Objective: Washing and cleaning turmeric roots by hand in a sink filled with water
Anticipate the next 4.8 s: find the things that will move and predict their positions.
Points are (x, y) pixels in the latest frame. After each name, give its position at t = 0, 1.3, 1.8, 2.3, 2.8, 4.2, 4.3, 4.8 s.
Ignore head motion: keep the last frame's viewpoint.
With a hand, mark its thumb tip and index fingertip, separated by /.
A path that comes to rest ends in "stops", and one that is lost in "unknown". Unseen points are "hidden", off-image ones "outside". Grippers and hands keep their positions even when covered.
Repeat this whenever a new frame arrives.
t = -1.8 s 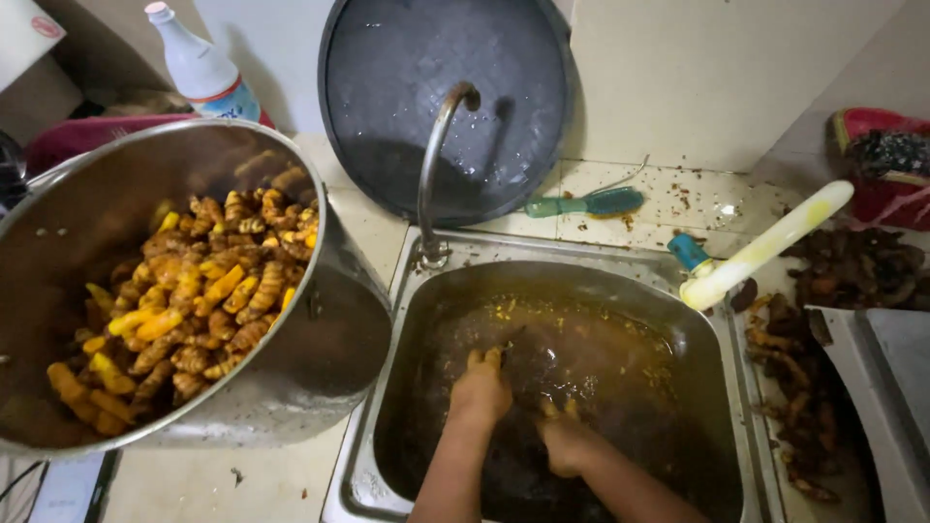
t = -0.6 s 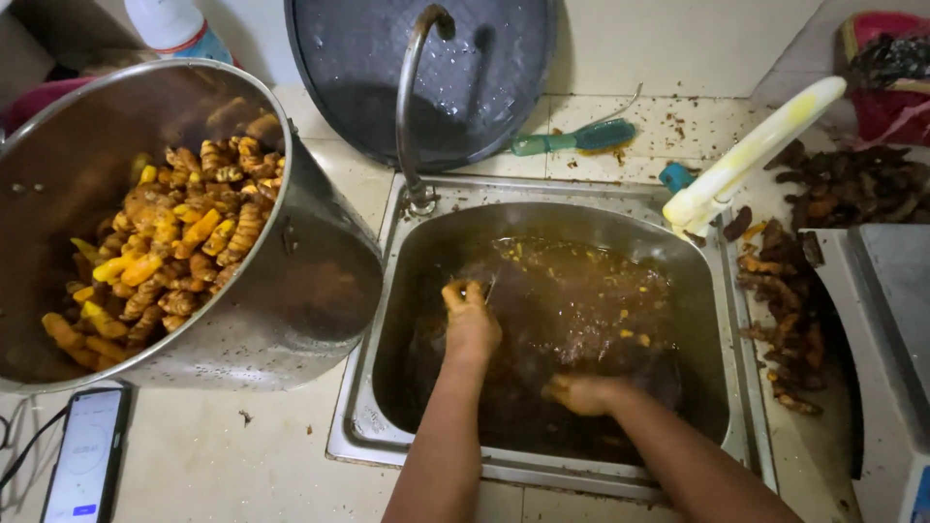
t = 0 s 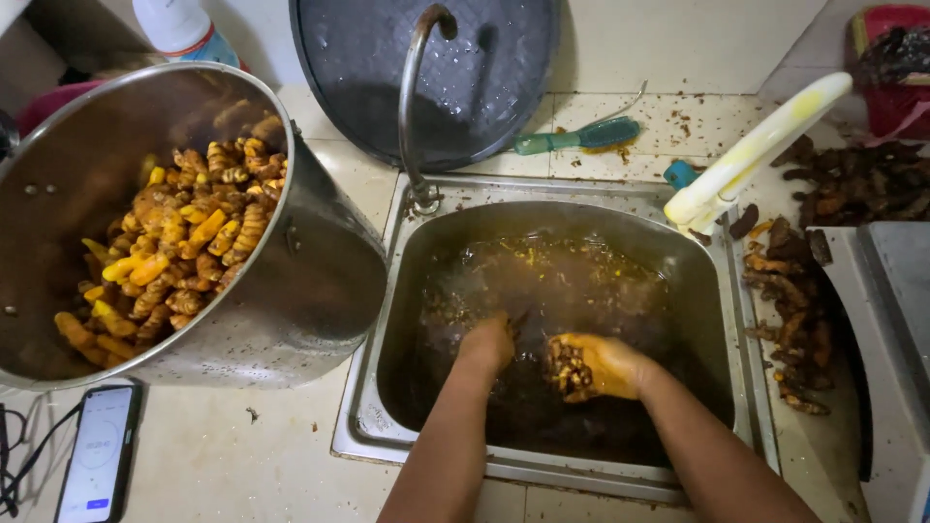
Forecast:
small dark-handled knife: (517, 325) (521, 354) (527, 326) (564, 318) (567, 323) (571, 316) (573, 316) (574, 324)
handful of small turmeric pieces: (568, 368) (563, 351) (584, 326) (579, 327) (588, 329) stops
left hand: (506, 331)/(506, 329) (551, 327)/(546, 332) (534, 330)/(528, 326) (584, 344)/(559, 325) (582, 333)/(560, 325) (592, 345)/(566, 320) (594, 344)/(564, 319) (598, 341)/(574, 326)
right hand: (567, 334)/(548, 348) (572, 334)/(563, 331) (583, 327)/(578, 321) (584, 320)/(577, 311) (589, 316)/(589, 315) (593, 320)/(590, 313) (591, 319)/(591, 314) (584, 309)/(581, 308)

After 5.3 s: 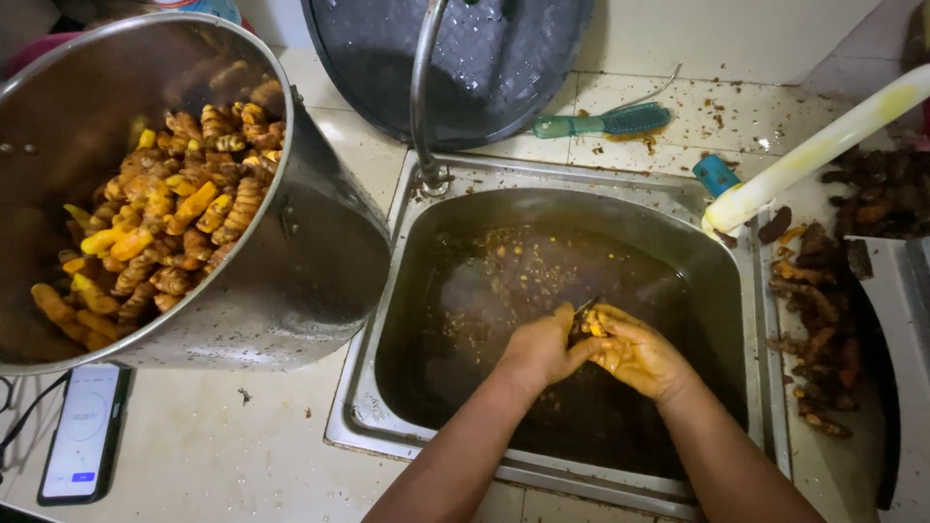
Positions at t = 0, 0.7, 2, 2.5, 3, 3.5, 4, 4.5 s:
small dark-handled knife: (578, 314) (586, 325) (584, 325) (581, 326) (553, 357) (583, 323) stops
left hand: (600, 347)/(568, 321) (609, 346)/(582, 324) (607, 347)/(578, 325) (603, 344)/(581, 313) (609, 354)/(584, 348) (602, 347)/(573, 321) (602, 346)/(574, 318) (601, 347)/(571, 332)

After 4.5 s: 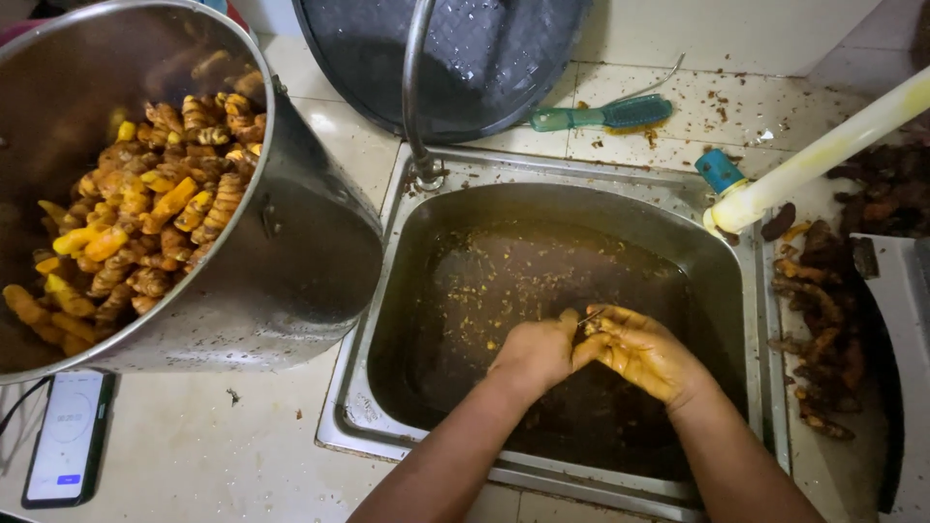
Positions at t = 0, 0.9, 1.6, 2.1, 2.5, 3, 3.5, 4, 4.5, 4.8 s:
small dark-handled knife: (581, 324) (579, 344) (579, 327) (576, 319) (586, 345) (584, 323) (586, 333) (578, 320) (542, 356) (583, 329)
left hand: (600, 345)/(569, 330) (603, 347)/(576, 344) (594, 344)/(570, 328) (596, 348)/(567, 319) (595, 349)/(587, 336) (608, 348)/(581, 323) (597, 349)/(585, 326) (604, 347)/(571, 329) (601, 351)/(573, 345) (602, 348)/(575, 328)

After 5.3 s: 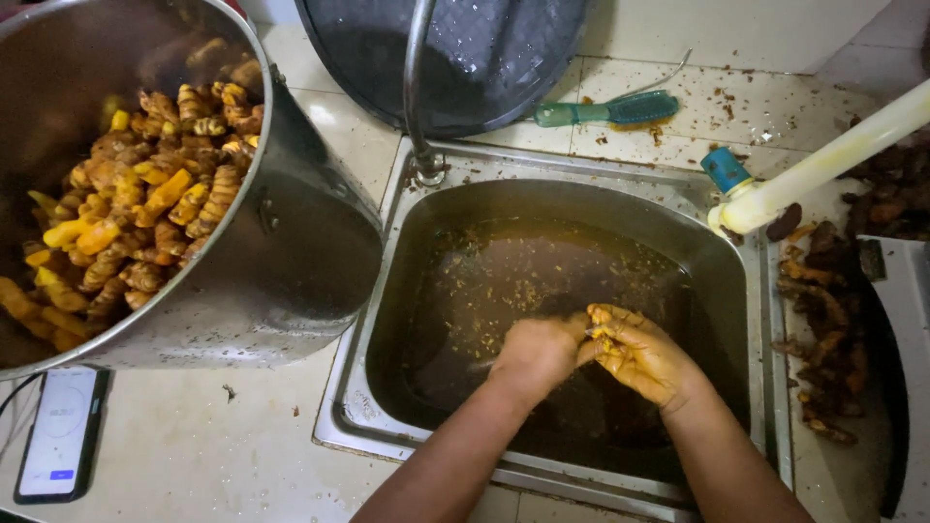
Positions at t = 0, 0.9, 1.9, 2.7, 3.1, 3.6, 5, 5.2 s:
small dark-handled knife: (578, 336) (513, 311) hidden (593, 347) (596, 338) stops
handful of small turmeric pieces: (604, 338) (612, 330) (606, 364) (611, 355) (613, 351) (615, 352) (623, 347) (622, 352)
left hand: (594, 349)/(579, 327) (502, 316)/(500, 314) (553, 373)/(580, 341) (592, 359)/(608, 319) (598, 351)/(609, 320) (599, 345)/(612, 321) (607, 345)/(616, 323) (602, 357)/(611, 325)
right hand: (605, 318)/(596, 310) (600, 335)/(604, 331) (616, 370)/(602, 344) (617, 343)/(608, 324) (618, 344)/(616, 332) (621, 348)/(620, 333) (632, 342)/(632, 326) (629, 345)/(627, 327)

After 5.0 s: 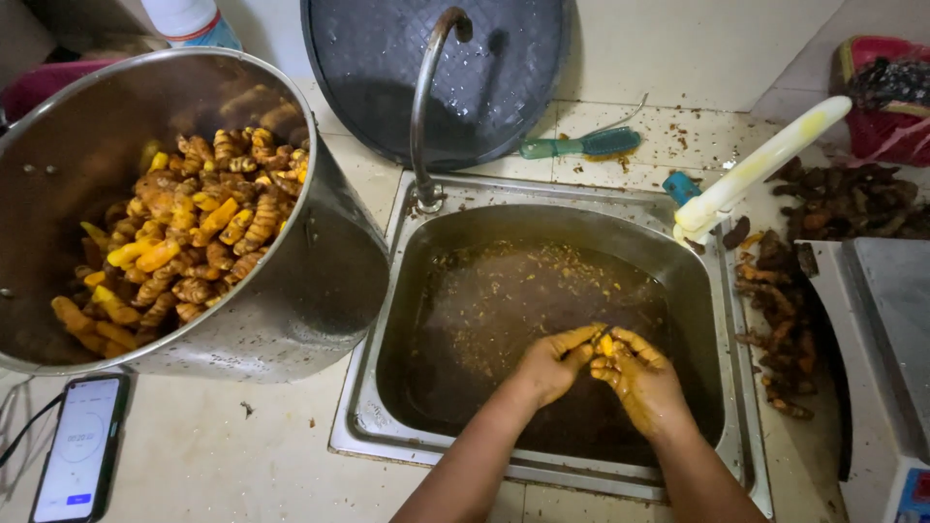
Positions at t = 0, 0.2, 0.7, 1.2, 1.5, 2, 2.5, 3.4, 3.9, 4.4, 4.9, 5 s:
small dark-handled knife: (590, 344) (587, 347) (580, 347) (583, 348) (574, 341) (586, 347) (575, 339) (490, 378) (491, 392) (487, 389) stops
handful of small turmeric pieces: (606, 353) (606, 357) (598, 356) (608, 354) (600, 351) (609, 355) (604, 348) (560, 344) (560, 347) (554, 347) stops
left hand: (591, 349)/(598, 329) (588, 360)/(594, 332) (581, 351)/(590, 329) (596, 359)/(601, 338) (586, 345)/(589, 333) (595, 357)/(600, 340) (590, 344)/(594, 330) (550, 352)/(545, 321) (557, 346)/(550, 343) (543, 350)/(539, 337) (542, 358)/(535, 328) (542, 349)/(533, 315)
right hand: (613, 348)/(613, 333) (612, 350)/(608, 335) (605, 354)/(601, 339) (613, 348)/(607, 331) (605, 351)/(601, 336) (614, 349)/(613, 341) (607, 345)/(600, 340) (564, 348)/(562, 343) (559, 351)/(565, 354) (549, 352)/(553, 358) (547, 351)/(554, 349) (551, 358)/(552, 357)

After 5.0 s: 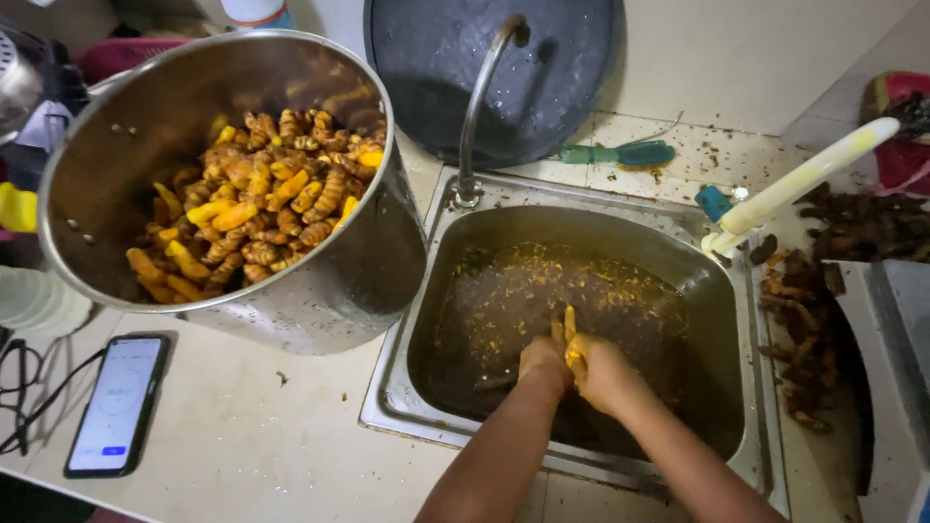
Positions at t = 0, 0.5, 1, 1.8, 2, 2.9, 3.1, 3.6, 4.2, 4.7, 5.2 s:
handful of small turmeric pieces: (574, 353) (579, 350) (578, 355) (578, 334) (572, 358) (574, 342) (575, 342) (576, 334) (574, 330) (578, 373) (515, 330)
left hand: (564, 350)/(557, 317) (570, 343)/(562, 323) (578, 373)/(569, 314) (570, 356)/(577, 320) (566, 353)/(577, 312) (553, 347)/(564, 306) (559, 341)/(567, 300) (563, 336)/(554, 296) (556, 342)/(553, 305) (561, 341)/(563, 290) (568, 344)/(576, 297)
right hand: (573, 359)/(573, 359) (575, 354)/(575, 348) (575, 358)/(577, 359) (579, 340)/(580, 335) (566, 360)/(566, 356) (573, 344)/(571, 341) (573, 343)/(571, 342) (573, 338)/(571, 336) (580, 333)/(575, 338) (588, 363)/(574, 355) (578, 366)/(572, 332)

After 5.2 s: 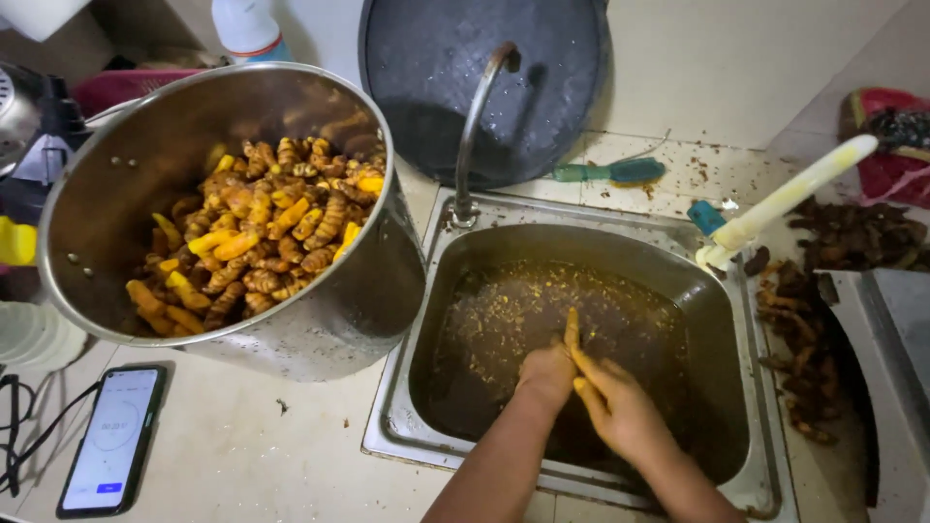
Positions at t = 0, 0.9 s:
handful of small turmeric pieces: (515, 351) (283, 202)
left hand: (568, 361)/(573, 313) (522, 327)/(517, 294)
right hand: (579, 384)/(571, 349) (320, 198)/(294, 83)

